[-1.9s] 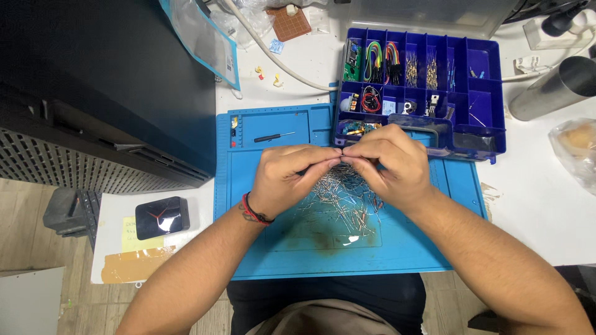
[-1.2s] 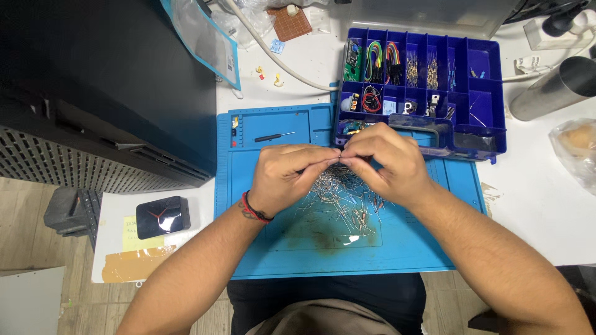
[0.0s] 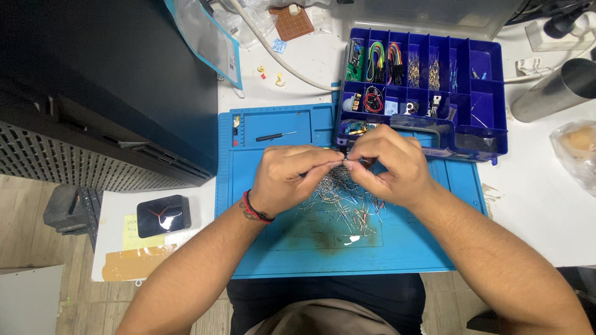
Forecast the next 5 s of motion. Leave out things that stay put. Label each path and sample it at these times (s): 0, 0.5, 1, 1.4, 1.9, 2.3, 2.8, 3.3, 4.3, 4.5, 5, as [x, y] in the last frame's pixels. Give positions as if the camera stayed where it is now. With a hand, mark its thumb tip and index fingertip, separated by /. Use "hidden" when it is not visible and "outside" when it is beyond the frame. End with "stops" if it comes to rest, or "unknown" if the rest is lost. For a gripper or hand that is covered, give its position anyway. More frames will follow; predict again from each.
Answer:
small resistor with wire leads: [344, 161] [346, 166] [344, 164] [345, 156] [342, 156] [340, 158] [343, 163] [343, 166] [486, 72] hidden hidden
left hand: [332, 159]/[343, 158] [336, 163]/[346, 163] [334, 163]/[344, 162] [336, 159]/[343, 150] [333, 154]/[339, 151] [332, 157]/[336, 155] [335, 161]/[338, 162] [336, 164]/[340, 164] [333, 157]/[328, 143] [337, 160]/[329, 144] [346, 169]/[345, 165]
right hand: [345, 157]/[349, 157] [343, 163]/[350, 164] [345, 161]/[348, 162] [349, 149]/[349, 151] [346, 148]/[348, 149] [346, 151]/[349, 152] [343, 159]/[349, 161] [344, 161]/[351, 166] [494, 61]/[500, 59] [486, 62]/[491, 62] [360, 167]/[366, 144]

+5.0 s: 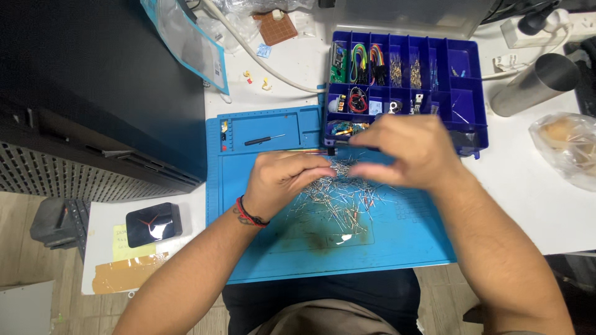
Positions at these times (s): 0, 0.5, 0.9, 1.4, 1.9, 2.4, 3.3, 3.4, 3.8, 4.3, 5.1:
right hand: [346, 166]/[351, 144] [339, 161]/[339, 161] [339, 163]/[339, 162] [337, 165]/[339, 166] [336, 163]/[340, 166] [335, 164]/[340, 166] [337, 162]/[341, 162] [339, 160]/[343, 162] [334, 162]/[342, 164] [334, 164]/[342, 167] [334, 167]/[341, 169]

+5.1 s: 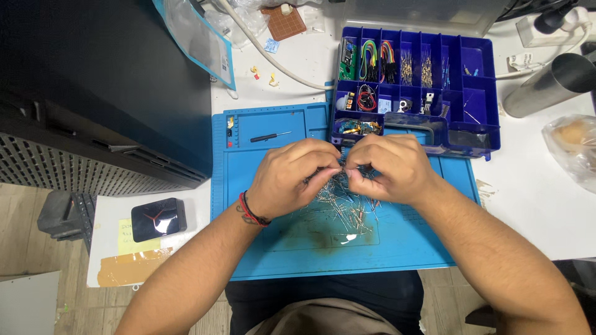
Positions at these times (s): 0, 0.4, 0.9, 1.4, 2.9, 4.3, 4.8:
thin resistor with long wire leads: [343, 167] [345, 168] [344, 166] [343, 169] [344, 168] [339, 155] [339, 160]
left hand: [335, 167]/[337, 165] [337, 169]/[338, 168] [336, 166]/[338, 164] [337, 171]/[340, 168] [331, 169]/[329, 169] [329, 154]/[333, 150] [330, 159]/[333, 155]
right hand: [342, 166]/[349, 169] [344, 166]/[351, 169] [343, 165]/[350, 163] [343, 167]/[349, 170] [341, 173]/[350, 166] [349, 149]/[347, 153] [342, 159]/[342, 155]

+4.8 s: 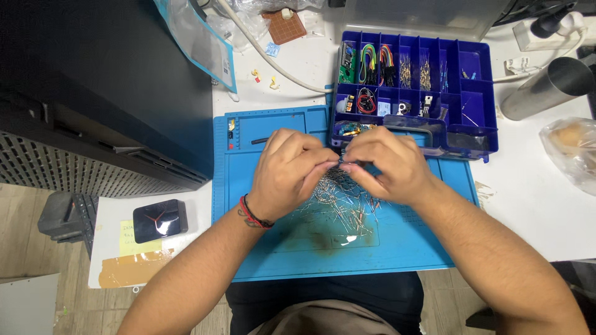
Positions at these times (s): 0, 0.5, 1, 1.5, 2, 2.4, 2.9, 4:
thin resistor with long wire leads: [340, 162] [341, 164] [342, 162] [340, 166] [343, 162] [342, 159] [438, 64] hidden
left hand: [331, 161]/[334, 157] [334, 161]/[336, 158] [333, 160]/[334, 157] [336, 164]/[336, 162] [338, 167]/[340, 163] [339, 165]/[344, 157] [321, 148]/[326, 142] [288, 130]/[291, 122]
right hand: [343, 161]/[344, 157] [348, 159]/[347, 164] [351, 160]/[350, 161] [345, 162]/[343, 161] [336, 179]/[340, 141] [334, 177]/[339, 137] [426, 88]/[451, 36] [347, 164]/[341, 147]

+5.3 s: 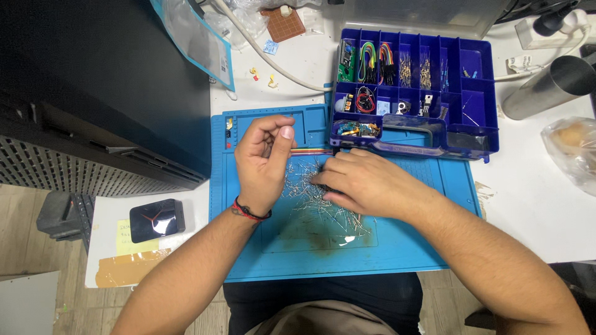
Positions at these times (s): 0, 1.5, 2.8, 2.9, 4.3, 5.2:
left hand: [285, 126]/[291, 118] [334, 164]/[334, 161] [332, 160]/[337, 160] [332, 161]/[335, 160] [336, 164]/[341, 161] [330, 159]/[334, 158]
right hand: [320, 198]/[320, 185] [336, 161]/[338, 159] [342, 156]/[342, 160] [342, 158]/[342, 160] [345, 162]/[343, 160] [344, 154]/[343, 154]

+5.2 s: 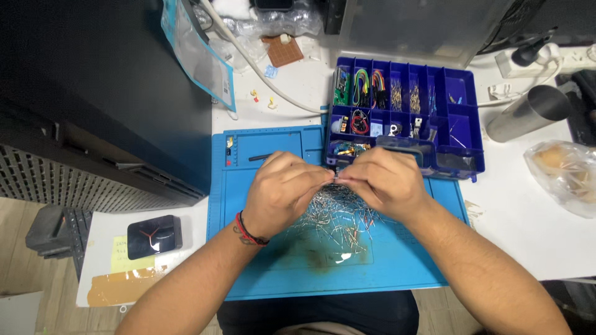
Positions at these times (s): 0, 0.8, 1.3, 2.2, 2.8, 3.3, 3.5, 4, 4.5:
small blue resistor with wire leads: [335, 178] [422, 98] hidden hidden hidden hidden hidden hidden hidden
blue component with wire leads: hidden hidden hidden [332, 175] [324, 175] [325, 177] [332, 180] [330, 189] [334, 180]
left hand: [327, 177]/[331, 177] [329, 174]/[331, 172] [331, 217]/[327, 192] [327, 179]/[330, 172] [331, 178]/[333, 171] [330, 179]/[336, 175] [332, 182]/[337, 176] [337, 195]/[340, 189] [336, 184]/[336, 174]
right hand: [341, 173]/[339, 173] [425, 101]/[430, 92] [384, 128]/[386, 121] [335, 192]/[338, 175] [336, 179]/[334, 179] [340, 173]/[335, 170] [341, 173]/[335, 176] [337, 187]/[335, 189] [340, 179]/[338, 180]

